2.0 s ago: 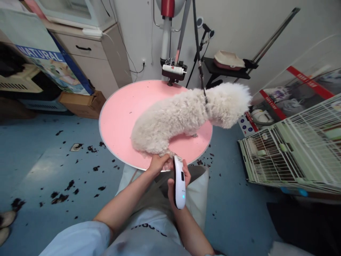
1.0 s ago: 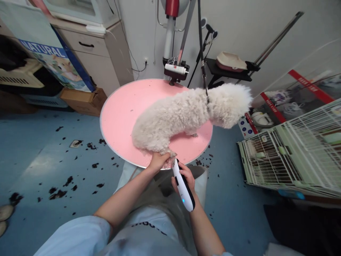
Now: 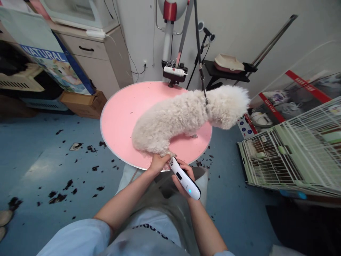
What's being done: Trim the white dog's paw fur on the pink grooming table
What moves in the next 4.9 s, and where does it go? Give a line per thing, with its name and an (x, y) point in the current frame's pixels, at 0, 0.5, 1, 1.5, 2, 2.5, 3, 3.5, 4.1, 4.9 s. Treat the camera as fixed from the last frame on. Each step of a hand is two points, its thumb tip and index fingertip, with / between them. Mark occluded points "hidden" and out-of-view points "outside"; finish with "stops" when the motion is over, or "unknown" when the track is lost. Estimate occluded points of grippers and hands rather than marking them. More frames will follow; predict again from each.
white electric pet clipper: (185, 178) (186, 176) (178, 181) (177, 181) (176, 182) (180, 181) (186, 179) (198, 166) (195, 165) (192, 169)
left hand: (171, 156)/(169, 158) (171, 154)/(171, 153) (172, 152)/(171, 152) (172, 152)/(171, 152) (172, 151)/(170, 152) (172, 153)/(170, 152) (171, 153)/(171, 153) (173, 152)/(174, 150) (172, 154)/(172, 153) (171, 154)/(172, 154)
right hand: (175, 176)/(181, 168) (175, 172)/(181, 165) (171, 175)/(177, 169) (172, 175)/(176, 170) (173, 175)/(175, 165) (171, 176)/(177, 168) (174, 177)/(180, 168) (190, 161)/(194, 158) (185, 159)/(190, 158) (181, 163)/(187, 159)

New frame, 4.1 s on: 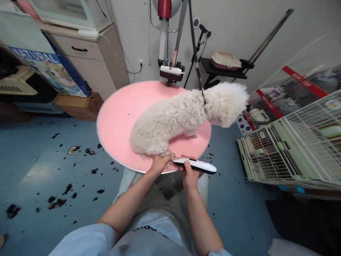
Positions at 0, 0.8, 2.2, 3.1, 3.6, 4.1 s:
white electric pet clipper: (195, 166) (192, 170) (193, 173) (188, 150) (200, 161) (196, 169)
right hand: (185, 161)/(190, 159) (181, 165)/(187, 160) (181, 172)/(188, 164) (182, 158)/(181, 147) (192, 160)/(195, 156) (184, 164)/(190, 161)

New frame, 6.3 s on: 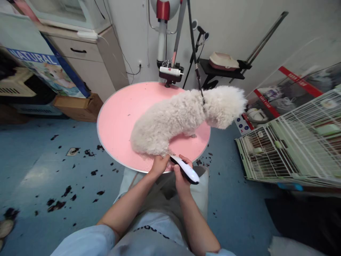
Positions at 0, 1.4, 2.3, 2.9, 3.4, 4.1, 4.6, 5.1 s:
white electric pet clipper: (185, 169) (182, 174) (190, 172) (185, 149) (192, 152) (191, 165) (189, 180) (183, 182)
left hand: (170, 155)/(168, 161) (169, 156)/(168, 162) (170, 158)/(171, 157) (171, 158)/(175, 152) (167, 157)/(169, 158) (169, 155)/(170, 157) (171, 153)/(170, 154) (170, 153)/(169, 153)
right hand: (175, 166)/(182, 159) (172, 168)/(180, 160) (179, 172)/(184, 162) (181, 158)/(179, 148) (184, 155)/(186, 150) (178, 167)/(185, 159) (176, 176)/(185, 168) (173, 178)/(181, 171)

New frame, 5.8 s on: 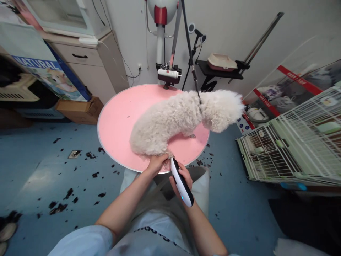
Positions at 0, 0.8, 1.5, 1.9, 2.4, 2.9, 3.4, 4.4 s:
white electric pet clipper: (182, 182) (190, 168) (191, 177) (188, 174) (187, 173) (189, 181) (190, 167) (188, 180)
right hand: (171, 179)/(179, 172) (185, 164)/(186, 162) (186, 172)/(188, 166) (186, 169)/(185, 164) (186, 169)/(185, 164) (177, 175)/(186, 169) (180, 167)/(187, 159) (176, 176)/(183, 169)

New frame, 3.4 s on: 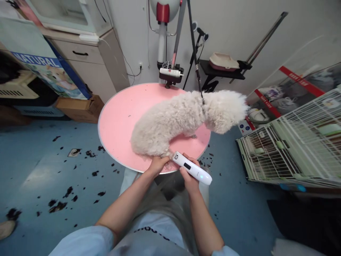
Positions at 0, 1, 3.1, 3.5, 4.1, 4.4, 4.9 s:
white electric pet clipper: (192, 169) (190, 182) (188, 205) (187, 204) (207, 205) (208, 233) (208, 232)
fluffy white dog: (179, 117) (178, 118) (176, 144) (169, 136) (174, 132) stops
right hand: (182, 168)/(189, 160) (177, 177)/(185, 170) (198, 195)/(187, 198) (195, 191)/(183, 191) (217, 205)/(205, 194) (194, 215)/(210, 214) (194, 216)/(211, 212)

